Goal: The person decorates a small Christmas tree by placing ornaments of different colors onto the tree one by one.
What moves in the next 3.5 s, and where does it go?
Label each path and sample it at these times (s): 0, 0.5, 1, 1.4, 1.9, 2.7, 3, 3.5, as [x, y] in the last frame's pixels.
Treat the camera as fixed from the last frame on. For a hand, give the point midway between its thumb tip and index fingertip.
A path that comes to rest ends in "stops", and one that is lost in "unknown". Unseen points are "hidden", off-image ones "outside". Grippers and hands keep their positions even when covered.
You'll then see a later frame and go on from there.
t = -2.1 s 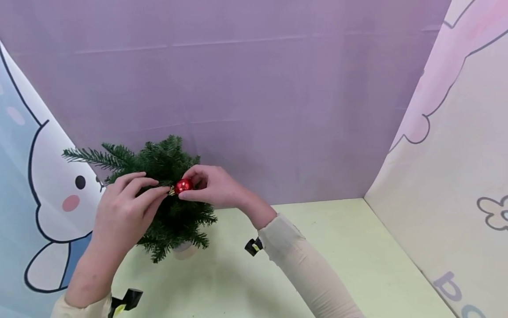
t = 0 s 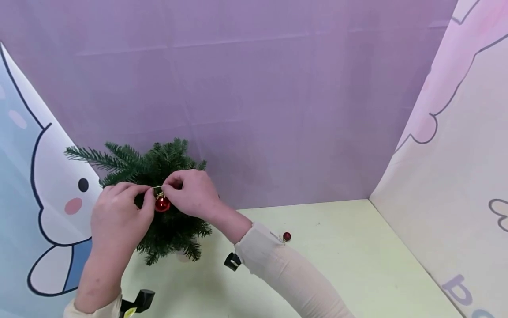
left hand: [147, 191] [151, 201] [145, 200] [150, 206] [139, 205] [124, 191] [120, 177] [114, 169]
right hand: [161, 189] [164, 204] [191, 201] [237, 211] [267, 221] [285, 230] [287, 232] [287, 236]

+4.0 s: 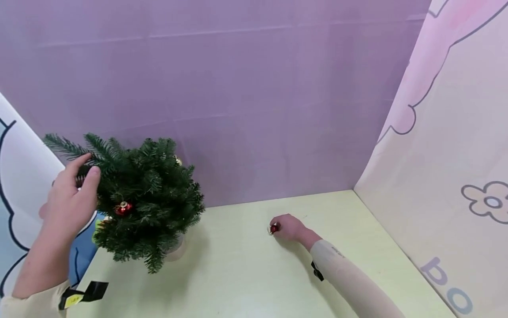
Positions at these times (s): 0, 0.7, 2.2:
dark red ball ornament: [275, 228] [262, 213] [193, 181]
right hand: [271, 232] [260, 217] [191, 189]

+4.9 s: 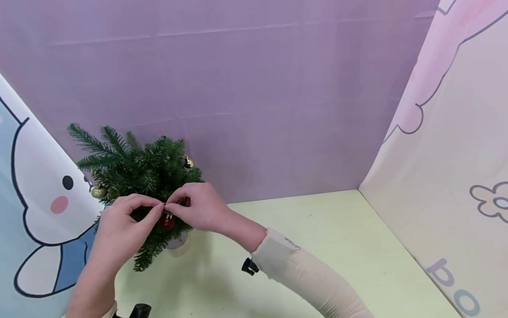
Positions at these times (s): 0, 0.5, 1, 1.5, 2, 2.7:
dark red ball ornament: [167, 223] [173, 221] [173, 216] [175, 207] [176, 212] [174, 215]
left hand: [161, 206] [161, 202] [160, 200] [155, 196] [159, 203] [161, 207]
right hand: [164, 208] [165, 207] [166, 200] [168, 192] [171, 199] [173, 210]

